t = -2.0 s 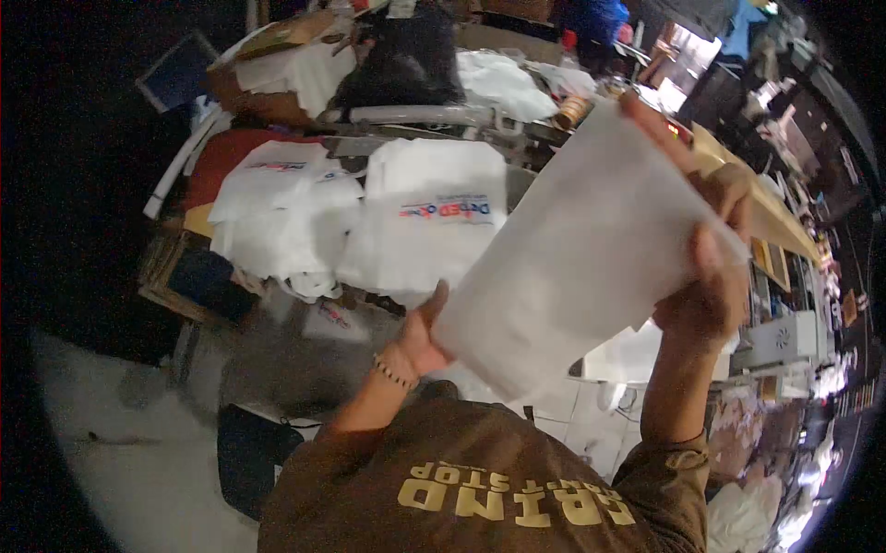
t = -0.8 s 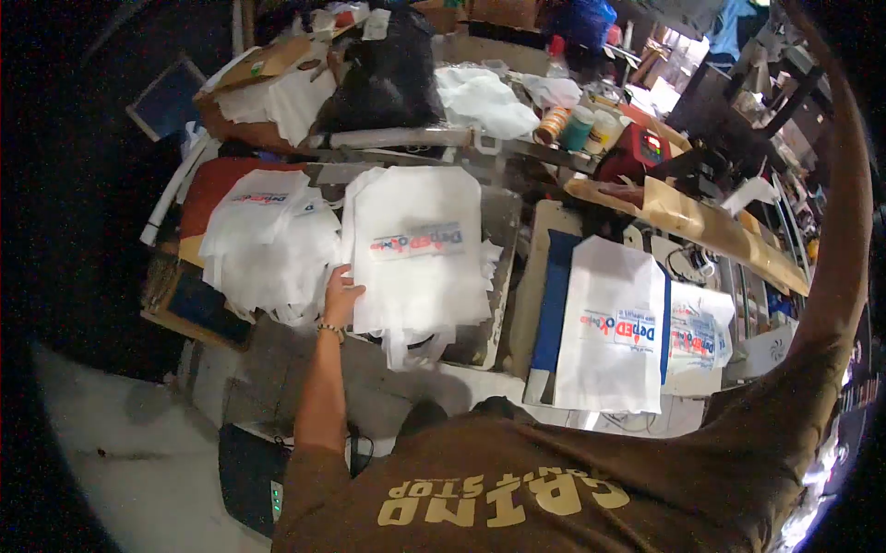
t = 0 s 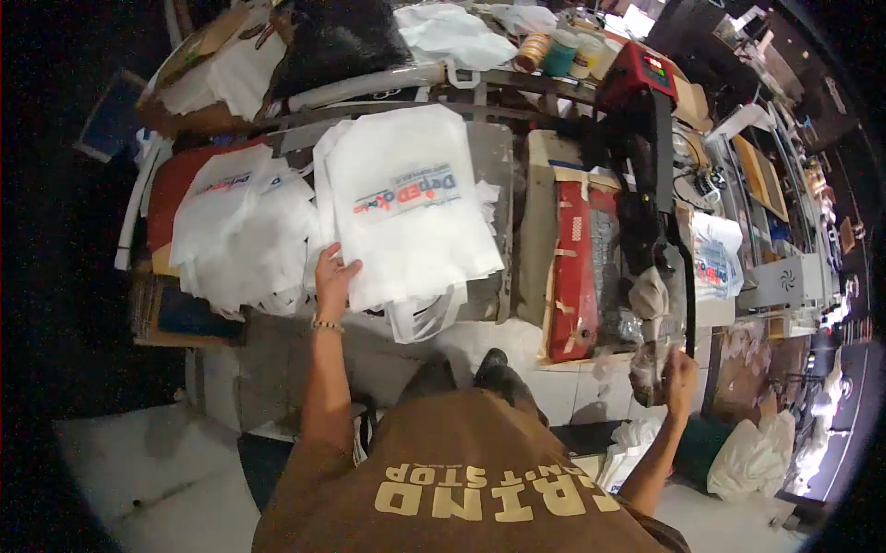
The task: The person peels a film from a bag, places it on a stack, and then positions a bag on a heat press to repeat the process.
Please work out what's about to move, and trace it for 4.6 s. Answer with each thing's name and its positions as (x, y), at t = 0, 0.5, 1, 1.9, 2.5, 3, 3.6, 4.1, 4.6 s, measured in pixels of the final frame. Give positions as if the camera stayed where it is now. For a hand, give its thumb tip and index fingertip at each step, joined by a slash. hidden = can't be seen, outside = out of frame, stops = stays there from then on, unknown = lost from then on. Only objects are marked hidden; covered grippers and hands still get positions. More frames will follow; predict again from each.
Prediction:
left hand: (357, 259)/(340, 242) (340, 269)/(318, 247) (414, 216)/(401, 190) (401, 195)/(397, 178) (398, 191)/(397, 185) (397, 192)/(394, 189) (395, 191)/(396, 182) (383, 194)/(383, 185) (381, 205)/(379, 194)
right hand: (676, 345)/(669, 366) (464, 246)/(486, 218) (429, 241)/(441, 190) (419, 215)/(423, 184) (437, 197)/(425, 185) (436, 210)/(423, 195) (436, 218)/(419, 203) (438, 216)/(421, 200) (444, 216)/(424, 201)

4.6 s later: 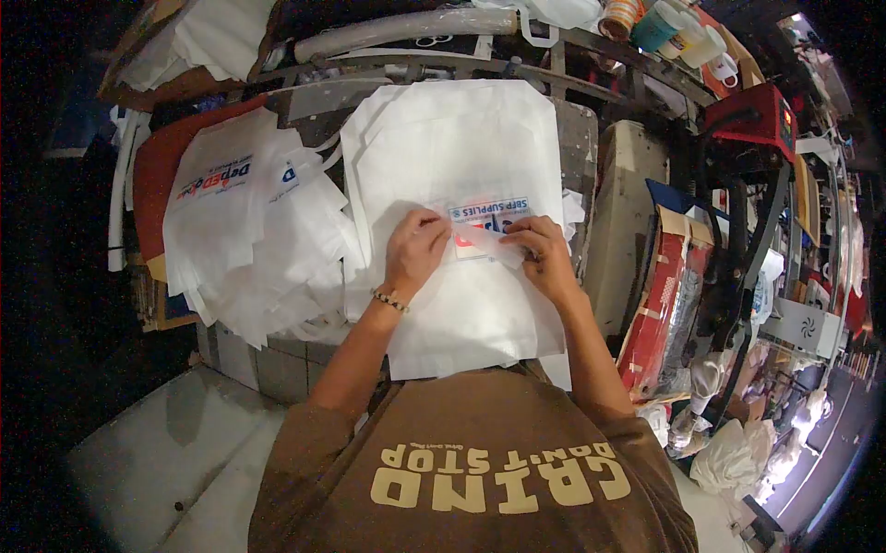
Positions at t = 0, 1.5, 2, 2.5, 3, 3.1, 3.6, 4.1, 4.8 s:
white printed tote bag: (471, 229) (471, 229) (471, 229) (471, 229) (471, 229) (471, 229) (471, 229) (464, 231) (572, 262)
translucent film sheet: (478, 238) (470, 232) (470, 228) (466, 209) (458, 190) (456, 187) (452, 162) (328, 359) hidden
left hand: (446, 231)/(443, 217) (428, 242)/(424, 229) (437, 247)/(434, 239) (437, 221)/(431, 216) (431, 198)/(428, 195) (429, 196)/(426, 192) (405, 156)/(404, 153) (307, 342)/(302, 333) (391, 266)/(395, 252)
right hand: (529, 256)/(508, 238) (523, 239)/(535, 196) (515, 236)/(525, 224) (456, 279)/(455, 251) (454, 276)/(456, 248) (454, 277)/(456, 248) (455, 276)/(458, 247) (535, 266)/(562, 247) (656, 344)/(695, 322)

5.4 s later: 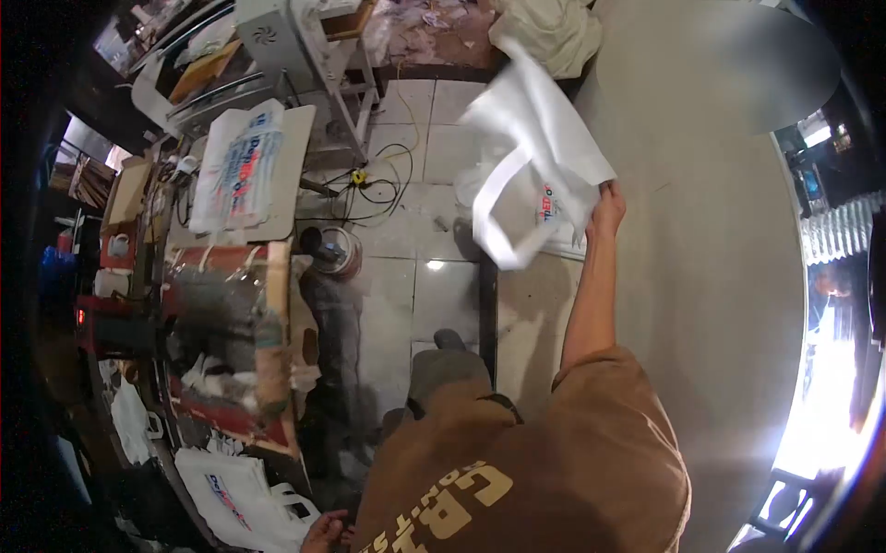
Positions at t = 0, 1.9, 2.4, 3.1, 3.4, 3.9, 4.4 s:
white printed tote bag: (543, 138) (479, 234) (479, 234) hidden hidden hidden hidden
stack of white printed bags: (235, 500) (235, 500) (242, 479) (183, 460) (218, 493) (256, 522) (245, 527)
white printed tote bag: hidden hidden hidden hidden hidden (237, 465) (151, 476)
left hand: (339, 520)/(341, 509) (334, 495)/(336, 493) (261, 517)/(254, 534) (222, 520)/(209, 519) (236, 548)/(236, 543) (267, 532)/(274, 526) (268, 534)/(266, 536)
right hand: (598, 174)/(601, 167) (459, 322)/(462, 323) (259, 497)/(250, 483) (212, 465)/(228, 459) (219, 460)/(216, 450) (208, 458)/(200, 446) (142, 495)/(126, 479)

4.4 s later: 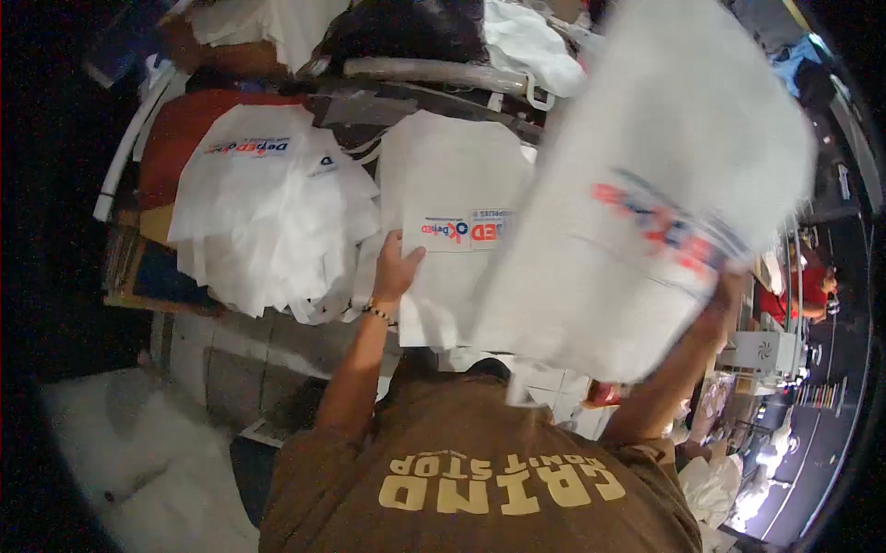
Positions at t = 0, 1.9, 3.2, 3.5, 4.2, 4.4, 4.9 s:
heat press upper platen with handle: hidden (710, 305) (752, 252) stops
stack of white printed bags: (454, 228) (615, 366) (615, 366) (615, 366) (615, 366) (608, 353) (773, 435)
white printed tote bag: (651, 207) (664, 328) stops
white printed tote bag: hidden hidden (583, 187) (560, 145) (483, 262) (491, 273) hidden
left hand: (420, 246)/(407, 231) (590, 307)/(574, 291) (382, 211)/(390, 225) (271, 156)/(283, 140) (435, 241)/(396, 226) (452, 238)/(427, 233) (478, 237)/(465, 218)

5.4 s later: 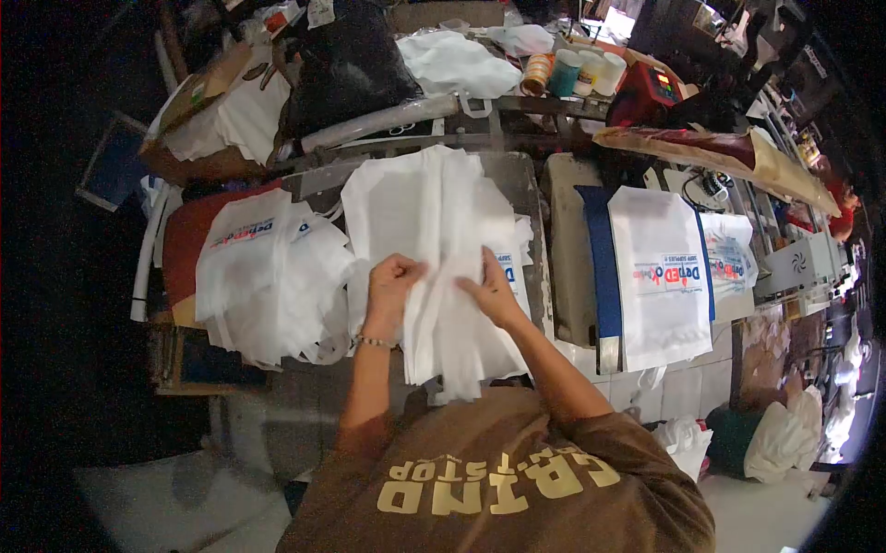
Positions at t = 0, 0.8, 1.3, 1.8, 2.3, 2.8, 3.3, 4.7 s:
stack of white printed bags: (450, 274) (441, 265) (435, 263) (441, 266) (459, 266) (482, 273) (740, 373) (680, 460)
left hand: (422, 266)/(418, 264) (414, 261)/(413, 253) (410, 257)/(409, 248) (402, 260)/(390, 265) (411, 247)/(401, 257) (423, 280)/(402, 243) (669, 349)/(717, 315) (645, 447)/(651, 432)
right hand: (457, 277)/(474, 243) (473, 267)/(474, 268) (472, 267)/(482, 227) (501, 259)/(504, 249) (434, 271)/(433, 252) (523, 279)/(547, 262) (666, 425)/(663, 404) (627, 478)/(622, 480)

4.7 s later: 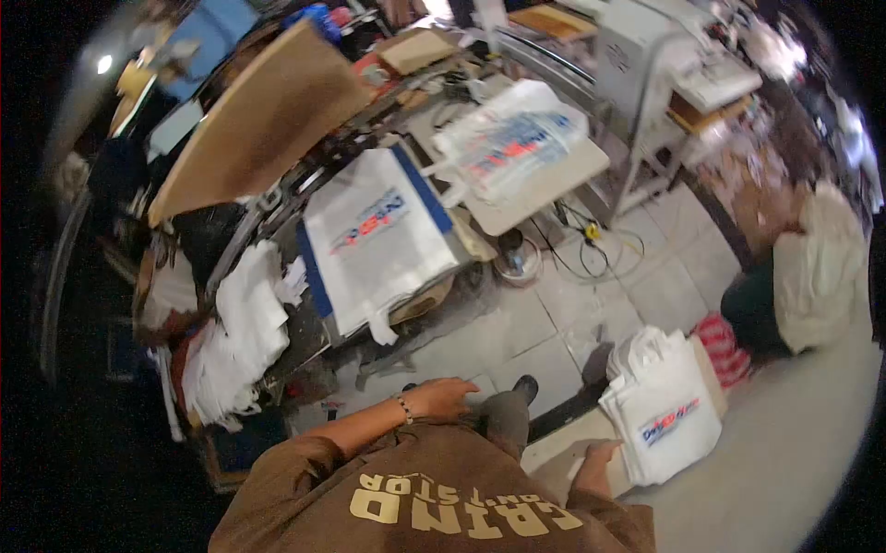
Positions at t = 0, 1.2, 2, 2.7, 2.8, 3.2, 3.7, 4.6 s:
white printed tote bag: hidden (181, 361) (191, 362) (177, 316) (212, 318) (237, 318) stops
translucent film sheet: hidden (180, 353) (186, 346) (175, 307) (214, 310) (235, 311) (244, 312) (236, 310)
left hand: (459, 406)/(471, 384) (197, 361)/(196, 356) (205, 365)/(201, 356) (204, 342)/(200, 327) (245, 337)/(240, 323) (237, 327)/(231, 323) (234, 322)/(230, 321) (226, 323)/(222, 319)
right hand: (611, 431)/(607, 435) (287, 362)/(296, 362) (253, 358)/(258, 356) (225, 285)/(241, 295) (242, 274)/(257, 286) (253, 307)/(255, 281) (264, 324)/(267, 304) (267, 318)/(268, 309)

